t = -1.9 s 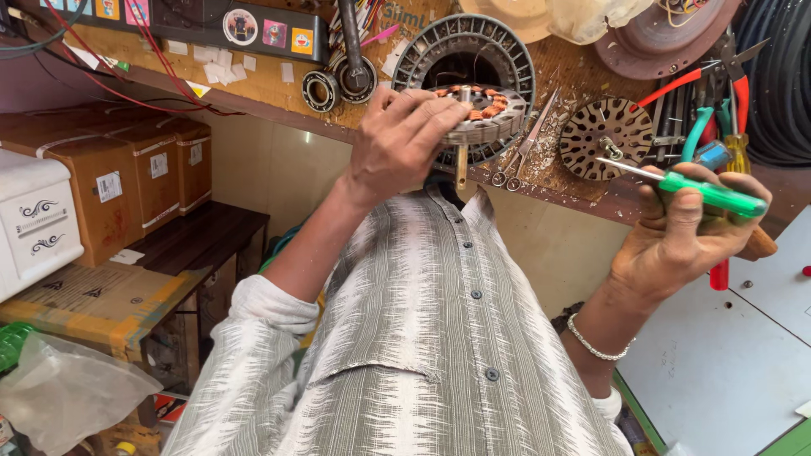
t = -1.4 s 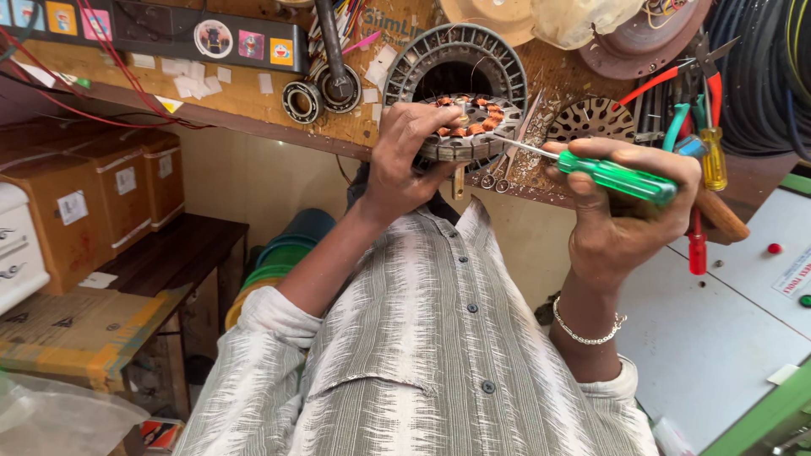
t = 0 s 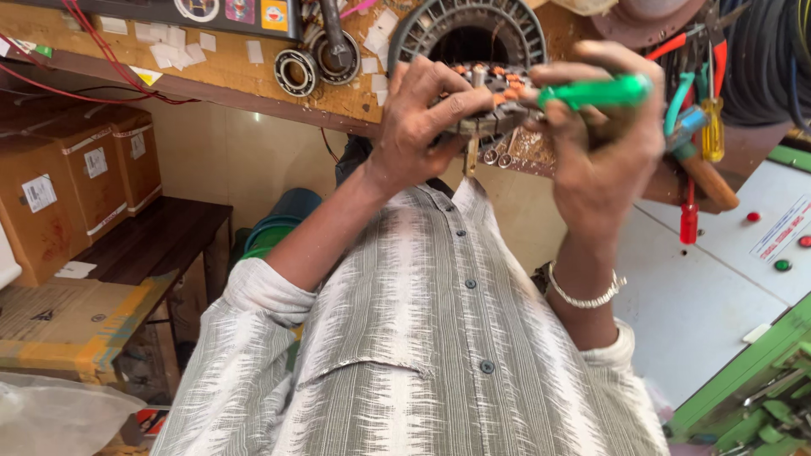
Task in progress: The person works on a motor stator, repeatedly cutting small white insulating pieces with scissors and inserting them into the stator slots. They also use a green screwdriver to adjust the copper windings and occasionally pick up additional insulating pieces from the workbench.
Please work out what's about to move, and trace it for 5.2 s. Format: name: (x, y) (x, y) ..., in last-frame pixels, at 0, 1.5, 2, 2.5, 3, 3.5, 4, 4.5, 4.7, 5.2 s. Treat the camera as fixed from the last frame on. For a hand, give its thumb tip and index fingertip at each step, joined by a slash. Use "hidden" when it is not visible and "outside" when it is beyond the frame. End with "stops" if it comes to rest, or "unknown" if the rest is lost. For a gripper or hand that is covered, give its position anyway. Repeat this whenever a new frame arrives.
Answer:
motor stator with copper windings and shaft: (479, 99) (455, 97) (465, 94) (456, 88) (457, 91) (428, 94) (439, 88) (465, 85) (474, 79) (489, 71)
green screwdriver: (580, 95) (601, 184) (496, 171) (457, 170) (448, 172) (463, 203) (564, 222) outside outside outside
left hand: (478, 129)/(492, 97) (454, 130)/(457, 105) (429, 111)/(466, 75) (433, 130)/(446, 116) (449, 141)/(455, 123) (410, 123)/(402, 93) (408, 108)/(432, 85) (483, 142)/(417, 68) (517, 132)/(447, 62) (524, 101)/(471, 52)
right hand: (551, 89)/(595, 48) (587, 185)/(595, 167) (476, 148)/(472, 141) (452, 134)/(448, 127) (455, 126)/(448, 121) (500, 184)/(493, 177) (558, 214)/(547, 206) (583, 5)/outside outside outside

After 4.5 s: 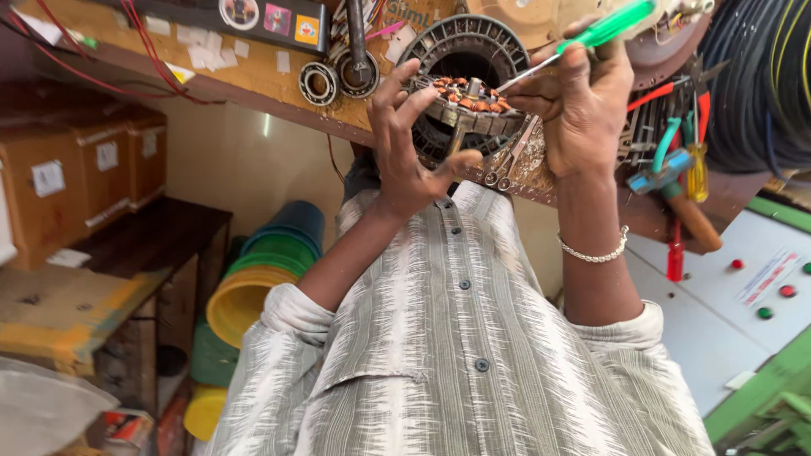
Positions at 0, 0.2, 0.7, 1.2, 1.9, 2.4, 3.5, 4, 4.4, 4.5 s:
motor stator with copper windings and shaft: (469, 108) (487, 59) (509, 7) (494, 10) (481, 89) (478, 139) (404, 149) stops
green screwdriver: (589, 39) (570, 20) outside (540, 2) outside hidden hidden hidden hidden hidden
left hand: (482, 157)/(427, 85) (513, 151)/(455, 83) (521, 125)/(477, 78) (523, 125)/(481, 75) (505, 121)/(462, 69) (471, 128)/(475, 131) (469, 217)/(467, 204) (382, 156)/(384, 112) (369, 155)/(378, 146) (371, 151)/(377, 144)
right hand: (577, 47)/(577, 30) (553, 31)/(552, 22) (518, 15)/outside (501, 29)/(520, 2) (598, 5)/outside (522, 119)/(531, 103) (473, 213)/(475, 204) (502, 139)/(512, 117) (496, 179)/(492, 170) (497, 172)/(495, 159)

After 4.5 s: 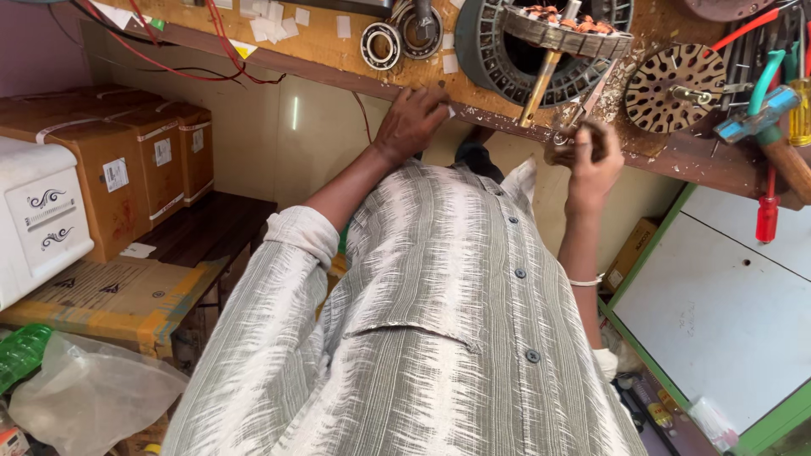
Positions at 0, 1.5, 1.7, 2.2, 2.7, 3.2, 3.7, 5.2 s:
steel scissors: (585, 108) (585, 108) (585, 108) (585, 108) (585, 108) (585, 108) (585, 108) (620, 144)
small white insulating piece: (450, 63) (435, 51) (419, 88) (406, 90) (401, 109) (401, 108) (433, 59) (459, 64)
left hand: (446, 110)/(454, 101) (409, 79)/(438, 23) (408, 108)/(418, 58) (385, 112)/(398, 67) (391, 111)/(392, 104) (388, 110)/(405, 98) (436, 58)/(409, 60) (472, 50)/(477, 38)
right hand: (585, 121)/(580, 109) (613, 136)/(601, 126) (602, 144)/(594, 135) (535, 159)/(532, 149) (531, 153)/(529, 144) (523, 155)/(521, 147) (539, 134)/(540, 128) (579, 170)/(591, 157)

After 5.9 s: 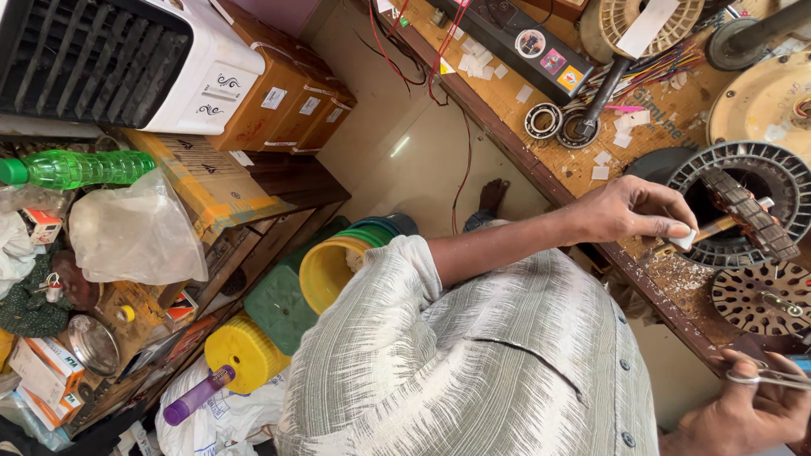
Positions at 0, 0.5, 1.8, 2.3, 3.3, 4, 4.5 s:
steel scissors: (779, 379) (709, 324) (670, 319) (660, 290) (772, 336) stops
small white insulating piece: (683, 238) (711, 277) (698, 278) (646, 271) (653, 285) (649, 271) hidden
left hand: (690, 235)/(702, 231) (713, 271)/(723, 271) (708, 268)/(703, 269) (638, 266)/(644, 262) (642, 278)/(647, 276) (645, 263)/(642, 267) (642, 269)/(646, 261)
right hand: (736, 360)/(772, 366) (609, 351)/(632, 313) (576, 348)/(585, 331) (623, 297)/(635, 307) (667, 291)/(675, 287) (655, 276)/(662, 280) (648, 267)/(651, 258)

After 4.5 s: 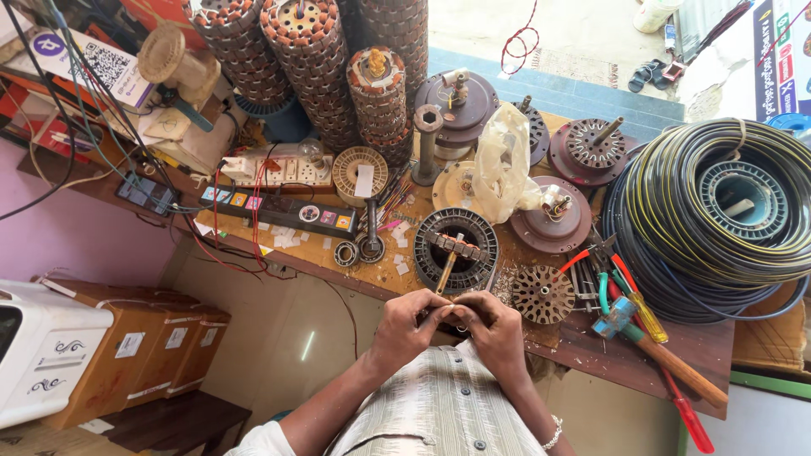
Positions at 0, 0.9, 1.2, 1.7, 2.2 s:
small white insulating piece: hidden hidden hidden (476, 298) (468, 321)
left hand: (447, 310)/(447, 303) (465, 298)/(468, 289) (455, 299)/(462, 288) (469, 307)/(467, 298) (462, 322)/(465, 320)
right hand: (458, 309)/(457, 302) (477, 297)/(476, 287) (472, 293)/(472, 286) (478, 303)/(478, 294) (471, 322)/(475, 316)

